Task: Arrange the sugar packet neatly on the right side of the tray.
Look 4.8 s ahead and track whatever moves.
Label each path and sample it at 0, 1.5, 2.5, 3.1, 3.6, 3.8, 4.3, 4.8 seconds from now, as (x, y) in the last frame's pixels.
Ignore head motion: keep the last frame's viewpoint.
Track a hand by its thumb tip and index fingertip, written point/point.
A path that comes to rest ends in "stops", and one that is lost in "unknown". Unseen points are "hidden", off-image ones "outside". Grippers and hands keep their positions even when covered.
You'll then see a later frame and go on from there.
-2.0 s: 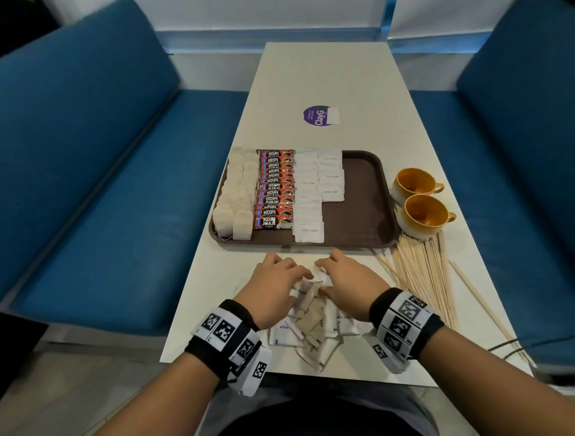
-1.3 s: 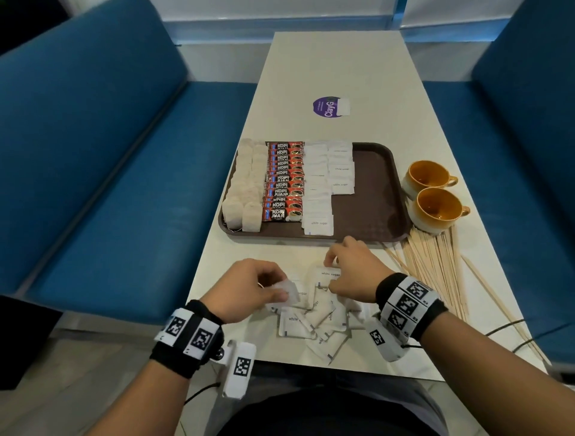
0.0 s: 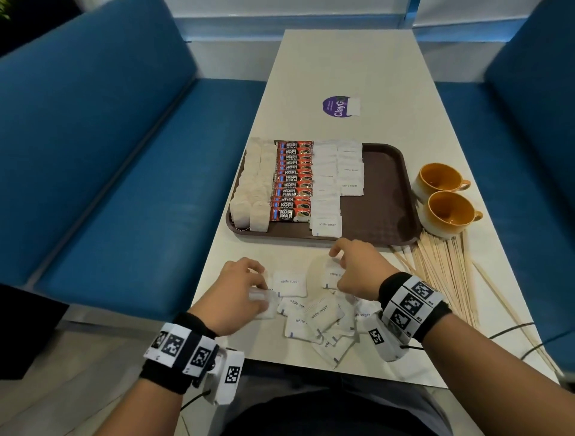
bunch of white sugar packets: (261, 300) (237, 273) (261, 285) (298, 312) (303, 314) (303, 308) (291, 292) (292, 278)
white sugar packet: hidden hidden hidden hidden (345, 315) (343, 316) (347, 288) (323, 262)
left hand: (266, 301)/(267, 299) (238, 259)/(242, 261) (271, 294)/(284, 255) (313, 330)/(315, 303) (310, 335)/(313, 305) (309, 329)/(309, 304) (296, 294)/(301, 278) (318, 280)/(317, 263)
right hand: (344, 282)/(331, 256) (292, 288)/(293, 272) (315, 321)/(306, 288) (339, 287)/(340, 275) (342, 320)/(334, 290) (344, 321)/(339, 298) (352, 291)/(357, 282) (329, 262)/(329, 250)

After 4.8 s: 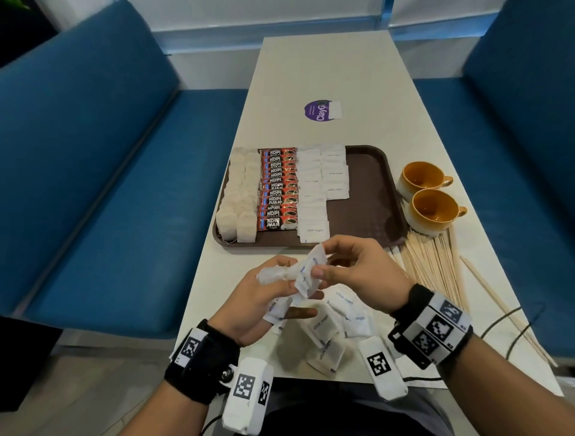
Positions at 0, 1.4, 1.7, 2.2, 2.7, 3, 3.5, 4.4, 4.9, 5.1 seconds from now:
bunch of white sugar packets: (279, 289) (293, 273) (294, 264) (285, 257) (284, 257) (284, 255) (286, 273) (279, 260) (279, 256) (275, 252)
white sugar packet: (310, 271) (322, 244) (338, 212) (337, 191) stops
left hand: (304, 289)/(303, 272) (309, 240)/(310, 244) (302, 233)/(308, 235) (297, 253)/(295, 220) (293, 254)/(298, 226) (296, 255)/(306, 239) (307, 263)/(313, 266) (307, 262)/(306, 250) (302, 246)/(302, 239) (298, 240)/(296, 232)
right hand: (315, 271)/(315, 258) (334, 255)/(330, 232) (348, 219)/(346, 201) (343, 194)/(341, 183) (343, 196)/(342, 188) (339, 180)/(338, 175) (316, 258)/(310, 231) (330, 262)/(328, 241) (334, 258)/(330, 231) (332, 271)/(324, 245)

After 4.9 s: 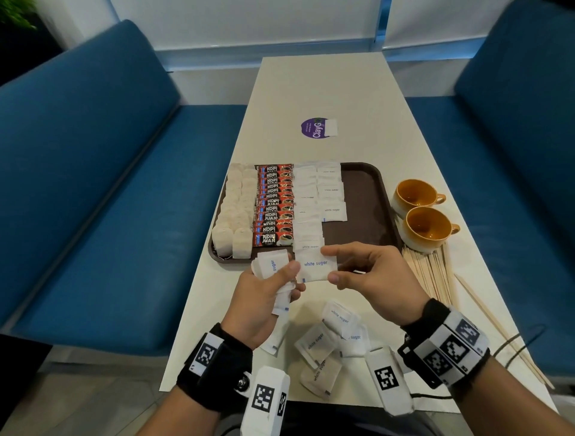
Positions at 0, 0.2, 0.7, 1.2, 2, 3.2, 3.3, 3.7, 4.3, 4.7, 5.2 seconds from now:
bunch of white sugar packets: (273, 274) (269, 270) (268, 275) (280, 282) (277, 280) (271, 280) (274, 281) (273, 281) (269, 274) (264, 283) (267, 280)
white sugar packet: (315, 264) (311, 279) (329, 246) (332, 209) hidden (334, 217) (334, 217) (334, 217) (334, 217) (334, 217) hidden
white sugar packet: hidden hidden hidden (281, 258) (285, 257) (321, 274) (321, 276) (321, 273) (316, 281) (336, 230) (332, 220)
left hand: (296, 265)/(297, 257) (293, 258)/(291, 250) (279, 264)/(286, 262) (289, 287)/(298, 269) (287, 278)/(299, 272) (304, 287)/(292, 274) (309, 292)/(294, 275) (306, 292)/(295, 279) (298, 274)/(293, 272) (277, 273)/(278, 263) (277, 291)/(281, 264)
right hand: (328, 277)/(324, 250) (326, 290)/(318, 264) (338, 254)/(336, 232) (339, 216)/(337, 203) (319, 220)/(318, 215) (335, 284)/(333, 264) (335, 287)/(331, 260) (335, 284)/(332, 256) (329, 293)/(323, 273) (347, 240)/(344, 222) (339, 228)/(341, 217)

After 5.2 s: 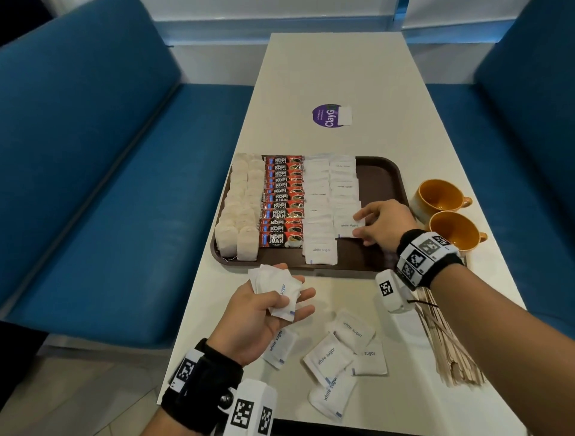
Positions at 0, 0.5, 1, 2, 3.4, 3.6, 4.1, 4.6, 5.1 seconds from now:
bunch of white sugar packets: (276, 289) (277, 289) (274, 288) (299, 265) (288, 266) (284, 270) (274, 284) (304, 275) (306, 279)
white sugar packet: hidden hidden hidden hidden hidden hidden (317, 295) (347, 279) (353, 279)
left hand: (286, 302)/(291, 271) (289, 301)/(292, 272) (285, 298)/(287, 271) (300, 278)/(307, 255) (290, 274)/(294, 253) (297, 276)/(292, 255) (305, 289)/(299, 277) (343, 290)/(331, 263) (344, 298)/(333, 275)
right hand: (354, 231)/(356, 218) (366, 201)/(373, 177) (355, 206)/(368, 172) (335, 233)/(335, 216) (342, 248)/(337, 240) (332, 254)/(330, 248) (334, 306)/(326, 289) (363, 297)/(363, 268) (369, 294)/(372, 278)

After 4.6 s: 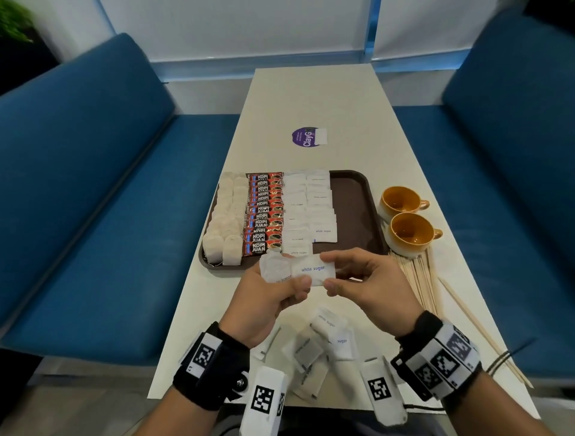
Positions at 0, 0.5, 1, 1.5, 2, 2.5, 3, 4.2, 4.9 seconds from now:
bunch of white sugar packets: (276, 268) (279, 272) (263, 270) (267, 276) (274, 270) (276, 272) (270, 276) (272, 274) (264, 276)
white sugar packet: (314, 270) (321, 270) (311, 280) (326, 236) stops
white sugar packet: hidden hidden hidden hidden hidden hidden (295, 282) (310, 276) (329, 249)
left hand: (308, 277)/(301, 258) (310, 285)/(303, 269) (289, 270)/(287, 264) (274, 284)/(283, 270) (277, 279)/(286, 265) (279, 283)/(289, 264) (294, 278)/(295, 263) (299, 288)/(292, 272) (279, 274)/(283, 267)
right hand: (326, 283)/(324, 258) (331, 281)/(333, 266) (327, 290)/(324, 269) (336, 243)/(336, 226) (331, 238)/(331, 226) (329, 227)/(330, 220) (311, 286)/(321, 276) (324, 288)/(321, 262) (336, 257)/(334, 240)

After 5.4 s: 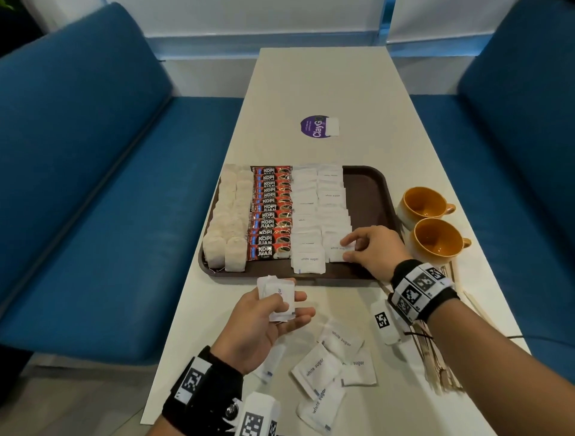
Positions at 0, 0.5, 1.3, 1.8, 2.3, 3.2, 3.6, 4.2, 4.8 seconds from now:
bunch of white sugar packets: (277, 296) (282, 293) (280, 300) (269, 292) (266, 289) (277, 293) (278, 297) (274, 298) (275, 293)
white sugar packet: hidden (293, 294) (323, 308) (322, 296) (348, 254) (343, 262) stops
white sugar packet: hidden hidden hidden hidden hidden (286, 295) (308, 301) (320, 304) (325, 298)
left hand: (284, 305)/(296, 287) (292, 304)/(304, 287) (315, 317)/(311, 299) (306, 305)/(288, 287) (289, 297)/(283, 281) (282, 310)/(295, 285) (303, 305)/(315, 300) (309, 306)/(302, 300) (297, 285)/(309, 285)
right hand: (345, 253)/(343, 244) (332, 259)/(334, 256) (333, 312)/(333, 290) (330, 306)/(328, 282) (356, 262)/(353, 243) (345, 253)/(344, 250) (320, 304)/(321, 300) (333, 312)/(328, 292) (339, 311)/(337, 280)

